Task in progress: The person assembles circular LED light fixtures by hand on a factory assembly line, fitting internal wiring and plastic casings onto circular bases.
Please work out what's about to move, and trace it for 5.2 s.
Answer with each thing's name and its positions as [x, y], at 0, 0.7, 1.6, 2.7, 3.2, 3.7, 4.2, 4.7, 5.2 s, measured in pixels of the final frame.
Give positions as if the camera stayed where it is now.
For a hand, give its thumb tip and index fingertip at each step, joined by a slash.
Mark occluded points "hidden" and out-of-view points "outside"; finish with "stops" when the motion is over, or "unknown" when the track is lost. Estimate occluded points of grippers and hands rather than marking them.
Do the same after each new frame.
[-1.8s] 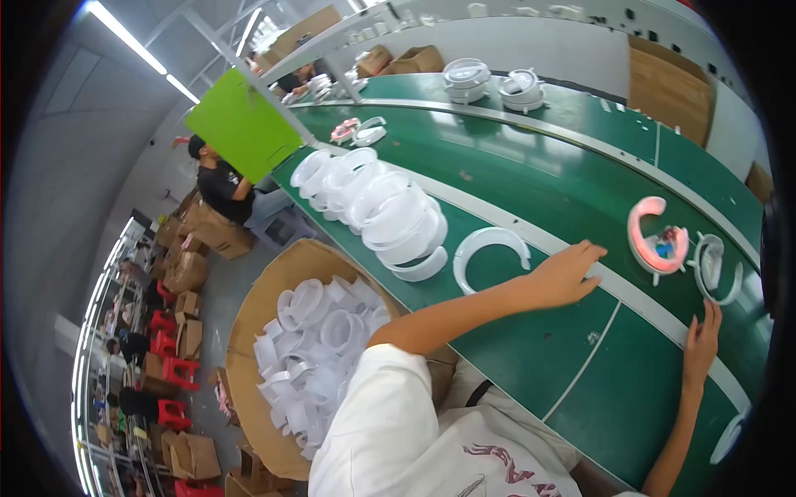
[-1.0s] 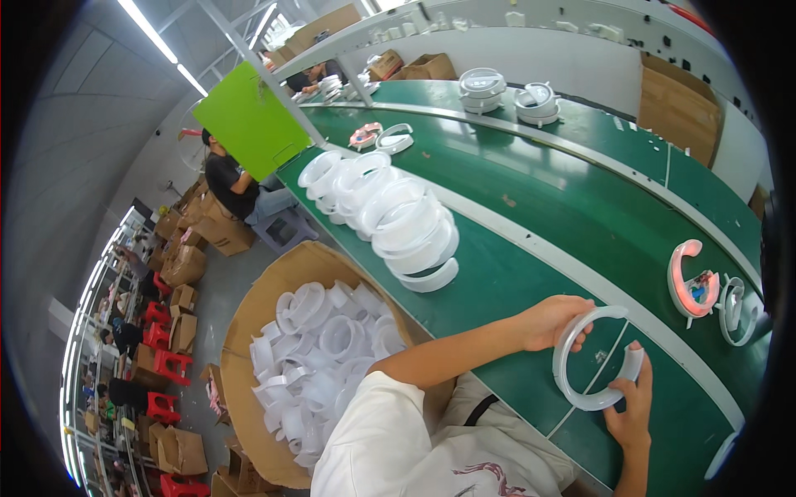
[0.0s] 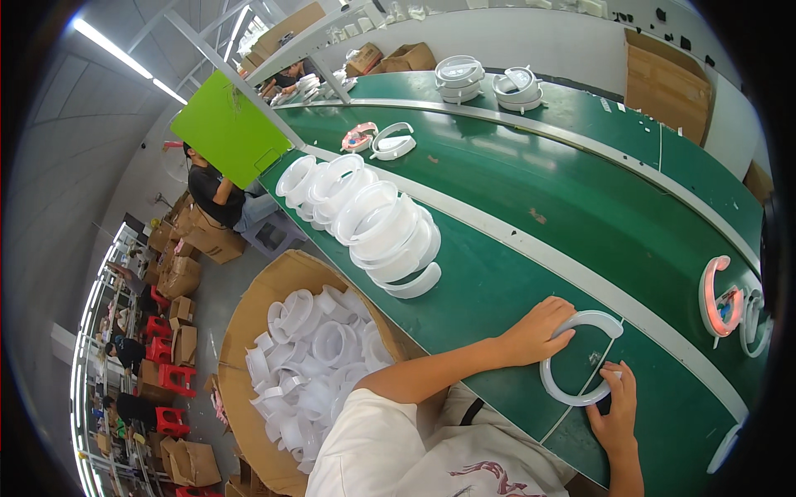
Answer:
translucent white C-shaped diffuser cover: [553, 338] [552, 336] [550, 339] [547, 342] [546, 344] [545, 344] [542, 344] [495, 315] [460, 280]
glowing LED lamp base with wiring: [358, 138] [358, 138] [358, 138] [358, 138] [358, 138] [358, 138] [358, 138] [358, 138] [514, 192]
left hand: [568, 337]/[574, 317] [566, 335]/[572, 316] [565, 337]/[571, 320] [561, 340]/[569, 322] [560, 341]/[568, 322] [559, 341]/[567, 323] [557, 340]/[566, 322] [512, 306]/[530, 285] [482, 215]/[490, 206]

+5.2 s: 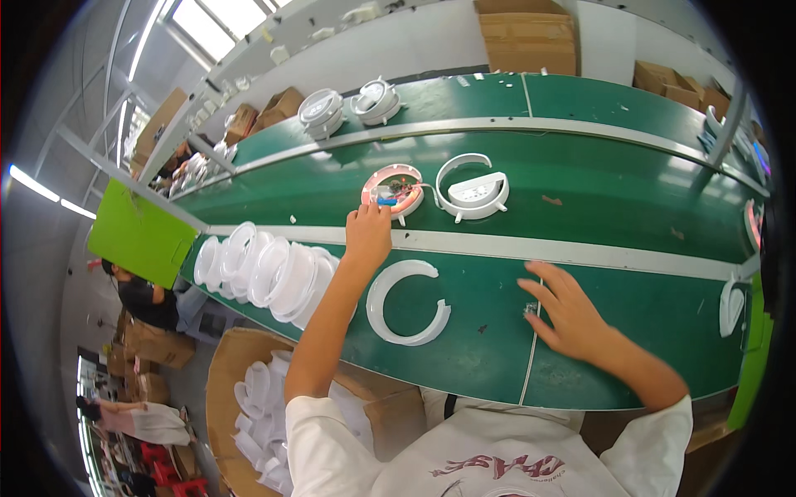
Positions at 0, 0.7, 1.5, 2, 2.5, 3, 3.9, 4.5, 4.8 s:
translucent white C-shaped diffuser cover: [376, 298] [376, 298] [376, 298] [444, 370] [482, 361] [467, 343] [486, 356] [477, 356] [470, 348]
glowing LED lamp base with wiring: [393, 193] [475, 221] [551, 349] [551, 349] [551, 349] [551, 349] [547, 355] stops
white G-shaped casing with clock display: [474, 190] [577, 215] [653, 319] stops
left hand: [380, 225]/[384, 214] [461, 267]/[471, 249] [381, 282]/[379, 264] [465, 379]/[458, 346] [511, 350]/[513, 324] [503, 326]/[499, 301] [527, 320]/[544, 300] [534, 326]/[554, 309] [519, 328]/[533, 314]
right hand: [534, 318]/[526, 283] [564, 247]/[568, 206] [618, 382]/[622, 352] [523, 428]/[517, 421] [549, 427]/[545, 414] [544, 405]/[541, 392] [529, 418]/[518, 403] [515, 423]/[504, 413] [530, 414]/[526, 403]

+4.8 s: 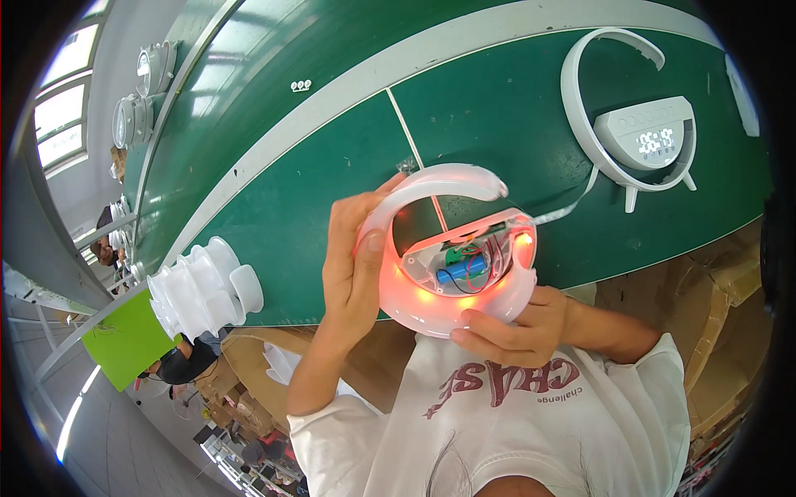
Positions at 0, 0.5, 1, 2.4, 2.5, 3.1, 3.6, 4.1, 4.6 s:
translucent white C-shaped diffuser cover: [377, 255] [378, 254] [379, 247] [393, 235] [397, 235] [388, 243] [390, 248] [394, 274] [405, 273]
glowing LED lamp base with wiring: [455, 258] [456, 261] [456, 261] [472, 258] [476, 258] [463, 264] [477, 268] [476, 281] [481, 287]
left hand: [385, 238]/[398, 203] [378, 236]/[384, 205] [384, 236]/[375, 192] [445, 283]/[401, 200] [455, 285]/[406, 194] [408, 262]/[379, 198] [384, 266]/[379, 212] [438, 264]/[414, 201] [456, 235]/[450, 190]
right hand: [479, 331]/[459, 332] [481, 335]/[459, 336] [523, 187]/[512, 156] [529, 309]/[555, 259] [518, 310]/[550, 253] [508, 284]/[538, 224] [533, 270]/[530, 198] [531, 293]/[529, 211] [527, 278]/[522, 217]

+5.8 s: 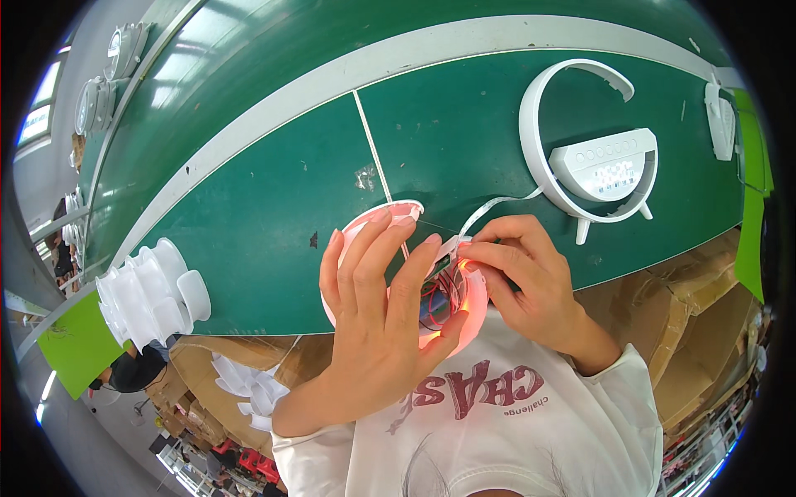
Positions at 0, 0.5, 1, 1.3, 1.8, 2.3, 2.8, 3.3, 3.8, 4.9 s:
left hand: [445, 306]/[436, 243] [441, 297]/[441, 233] [441, 270]/[437, 214] [433, 268]/[442, 203] [435, 271]/[448, 206] [410, 297]/[413, 250] [430, 337]/[442, 320] [431, 317]/[431, 294] [420, 314]/[425, 294] [364, 318]/[337, 285]
right hand: [480, 266]/[465, 249] [473, 268]/[461, 249] [473, 271]/[467, 254] [477, 271]/[469, 256] [478, 274]/[471, 255] [512, 272]/[501, 258] [510, 270]/[500, 261] [506, 268]/[500, 257] [503, 272]/[497, 261] [549, 274]/[553, 260]

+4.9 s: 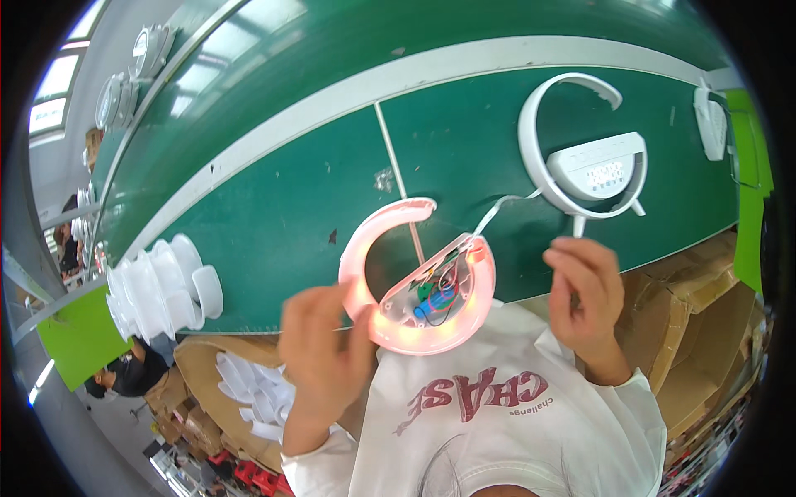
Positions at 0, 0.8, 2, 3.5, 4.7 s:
translucent white C-shaped diffuser cover: [352, 273] [337, 155] [411, 7] stops
glowing LED lamp base with wiring: [427, 287] [406, 152] [453, 7] stops
white G-shaped casing with clock display: [591, 164] [540, 7] outside stops
left hand: [370, 312]/[348, 278] [320, 186]/[308, 154] [330, 120]/[334, 112] [312, 146]/[321, 138] [340, 141]/[341, 132]
right hand: [541, 269]/[542, 252] [545, 66]/[549, 40] [568, 482]/[496, 481] [563, 424]/[464, 441] [391, 164]/[388, 160]

